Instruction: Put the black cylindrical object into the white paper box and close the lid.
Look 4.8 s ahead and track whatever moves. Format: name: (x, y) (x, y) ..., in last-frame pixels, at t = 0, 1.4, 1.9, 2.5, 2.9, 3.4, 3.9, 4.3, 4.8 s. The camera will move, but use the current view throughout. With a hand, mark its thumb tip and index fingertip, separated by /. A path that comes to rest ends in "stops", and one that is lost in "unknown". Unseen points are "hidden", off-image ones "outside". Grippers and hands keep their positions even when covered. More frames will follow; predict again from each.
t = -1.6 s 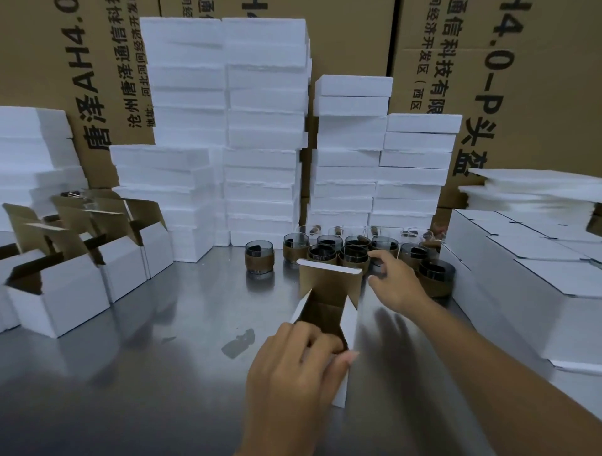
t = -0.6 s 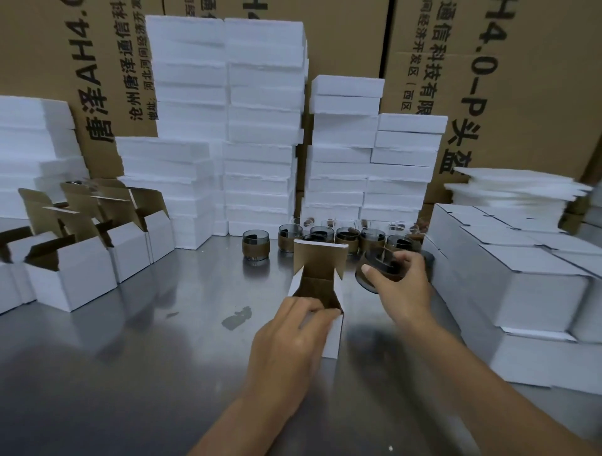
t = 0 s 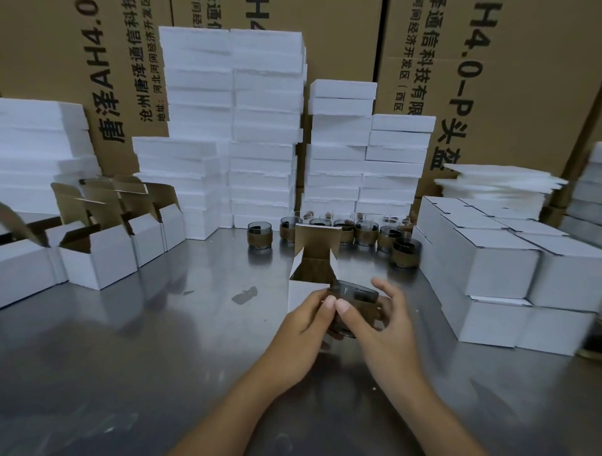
dark glass cup with brown band: (354, 307) (354, 285) (351, 294) (347, 303) (351, 300) (349, 299) (350, 304) (351, 306) (355, 295)
left hand: (335, 298)/(350, 295) (323, 284)/(340, 279) (322, 283)/(345, 289) (337, 287)/(347, 281) (356, 320)/(343, 273) (346, 299)/(338, 274) (339, 294)/(347, 287) (334, 291)/(345, 288) (308, 288)/(304, 265)
right hand: (342, 304)/(367, 271) (366, 279)/(351, 281) (327, 309)/(357, 275) (317, 322)/(349, 275) (328, 319)/(351, 276) (325, 312)/(375, 261) (352, 286)/(352, 285) (355, 286)/(351, 289) (326, 311)/(368, 278)

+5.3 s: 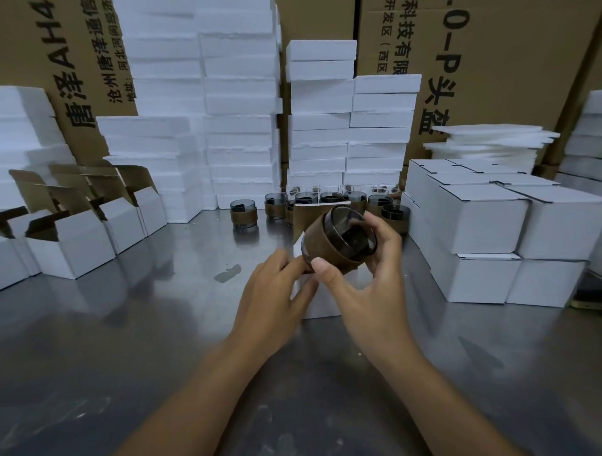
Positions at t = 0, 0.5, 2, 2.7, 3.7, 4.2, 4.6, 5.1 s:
white paper box: (325, 280) (340, 295) (338, 293) (333, 295) (326, 291) (326, 292) (331, 291) (498, 286)
left hand: (316, 274)/(314, 266) (337, 286)/(327, 279) (310, 249)/(299, 222) (315, 265)/(316, 250) (300, 267)/(310, 245) (304, 270)/(303, 243) (290, 264)/(293, 249) (290, 270)/(293, 257)
right hand: (312, 263)/(356, 211) (325, 256)/(363, 211) (358, 247)/(369, 234) (353, 261)/(346, 249) (340, 259)/(331, 257) (301, 288)/(333, 249) (313, 293)/(351, 249) (486, 279)/(535, 238)

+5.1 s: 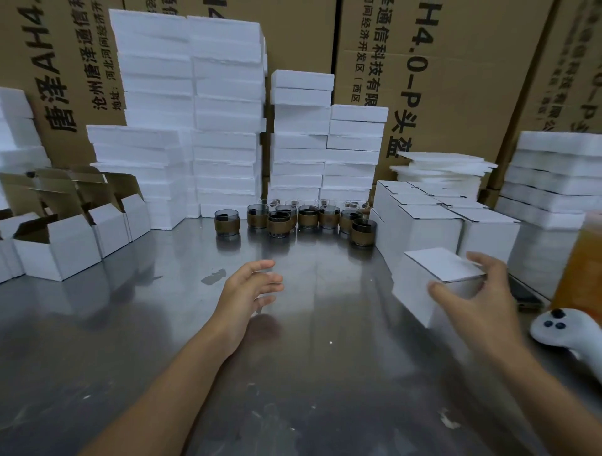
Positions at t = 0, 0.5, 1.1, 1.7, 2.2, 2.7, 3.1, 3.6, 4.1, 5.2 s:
white paper box: (437, 286) (488, 301) (454, 294) stops
white paper box: (57, 247) (57, 247) (57, 247) (57, 247) (61, 246) (105, 238) (251, 254) (259, 264) (260, 260) (258, 256)
dark glass cup with brown band: (279, 224) (279, 224) (279, 224) (279, 224) (279, 224) (279, 224) (279, 224) (279, 224) (279, 224) (324, 223)
left hand: (274, 273)/(277, 262) (274, 273)/(278, 263) (271, 276)/(275, 265) (203, 249)/(206, 241) (56, 242)/(26, 232) (114, 234)/(110, 230) (259, 251)/(260, 250) (267, 262)/(259, 252) (273, 262)/(260, 255) (259, 257)/(251, 246)
right hand: (429, 280)/(464, 249) (477, 292)/(522, 272) (306, 283)/(306, 273) (313, 296)/(309, 297) (310, 299)/(304, 297) (310, 297)/(305, 298) (312, 289)/(309, 294) (306, 287)/(304, 292) (290, 232)/(286, 221) (311, 209)/(342, 202)

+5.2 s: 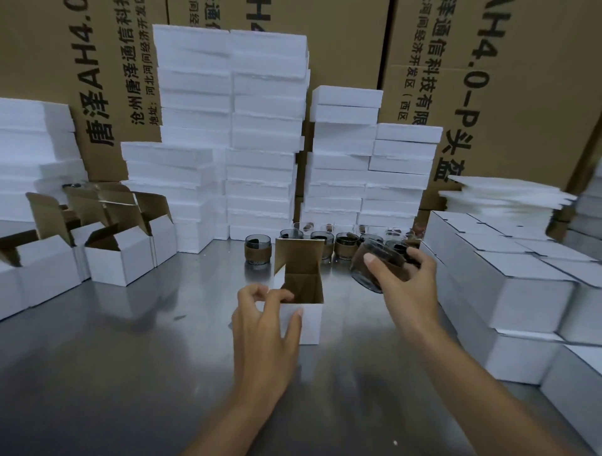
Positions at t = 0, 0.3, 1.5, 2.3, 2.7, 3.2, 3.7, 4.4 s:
dark glass cup with brown band: (378, 267) (354, 328) (346, 319) (346, 334) (348, 330) (351, 326) (350, 328) (345, 343)
left hand: (300, 308)/(291, 293) (320, 315)/(322, 306) (327, 327)/(328, 309) (319, 313)/(341, 314) (333, 322)/(339, 310) (348, 351)/(335, 299) (326, 320)/(333, 301) (340, 327)/(340, 312)
right hand: (367, 253)/(402, 243) (346, 314)/(365, 297) (360, 306)/(336, 308) (313, 350)/(359, 302) (314, 347)/(353, 301) (323, 341)/(356, 297) (323, 336)/(357, 295) (345, 313)/(334, 324)

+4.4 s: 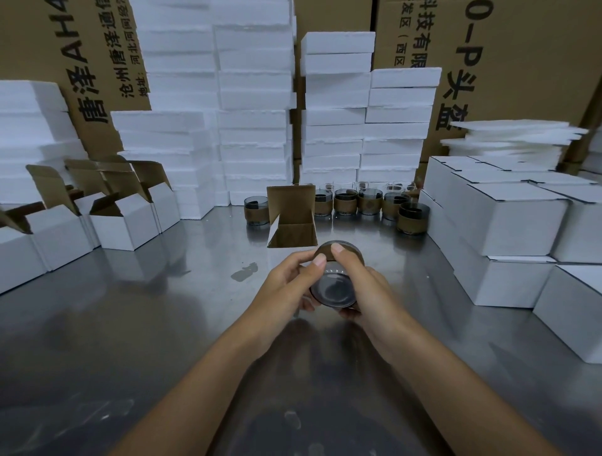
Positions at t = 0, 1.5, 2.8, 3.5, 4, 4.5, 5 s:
white paper box: (292, 246) (336, 284) (342, 287) (340, 289) (336, 295) (333, 297) (331, 292)
dark glass cup with brown band: (336, 275) (336, 237) hidden hidden hidden hidden hidden
left hand: (326, 255)/(331, 250) (327, 273)/(324, 262) (340, 280)/(328, 276) (324, 254)/(304, 226) (323, 266)/(320, 241) (322, 253)/(324, 253) (314, 273)/(323, 250)
right hand: (332, 245)/(328, 264) (313, 258)/(353, 210) (337, 256)/(337, 268) (350, 252)/(363, 226) (360, 251)/(344, 241) (338, 252)/(337, 243) (330, 264)/(332, 254)

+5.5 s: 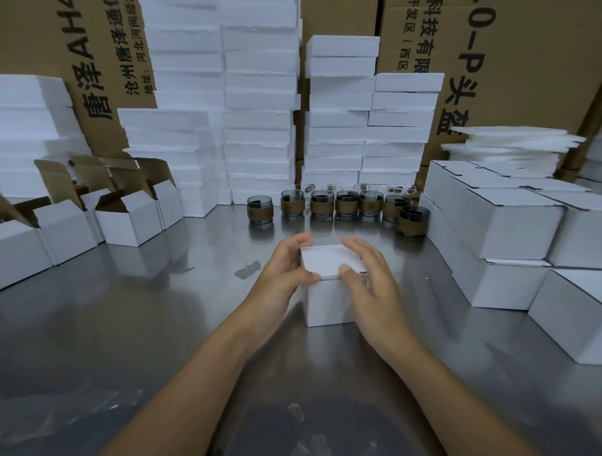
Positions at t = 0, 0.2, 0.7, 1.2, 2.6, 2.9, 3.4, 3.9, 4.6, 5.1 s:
white paper box: (332, 286) (329, 287) (422, 286) (509, 309) (503, 304) (503, 304) (503, 304) (503, 304) (503, 304) hidden
white paper box: (129, 218) (129, 218) (129, 218) (129, 218) (129, 218) (129, 218) (132, 221) (252, 238) (317, 249) (317, 249)
left hand: (320, 278)/(316, 236) (316, 269)/(314, 238) (301, 262)/(305, 247) (297, 264)/(306, 252) (256, 254)/(259, 243) (158, 226)/(156, 214) (130, 221)/(122, 214) (262, 232)/(262, 233) (292, 209)/(299, 197) (255, 219)/(244, 192)
right hand: (338, 266)/(336, 241) (307, 296)/(331, 252) (405, 290)/(437, 242) (489, 311)/(525, 264) (319, 275)/(320, 256) (319, 286)/(318, 274) (316, 283)/(316, 272) (327, 275)/(326, 252) (324, 273)/(345, 231) (318, 276)/(350, 233)

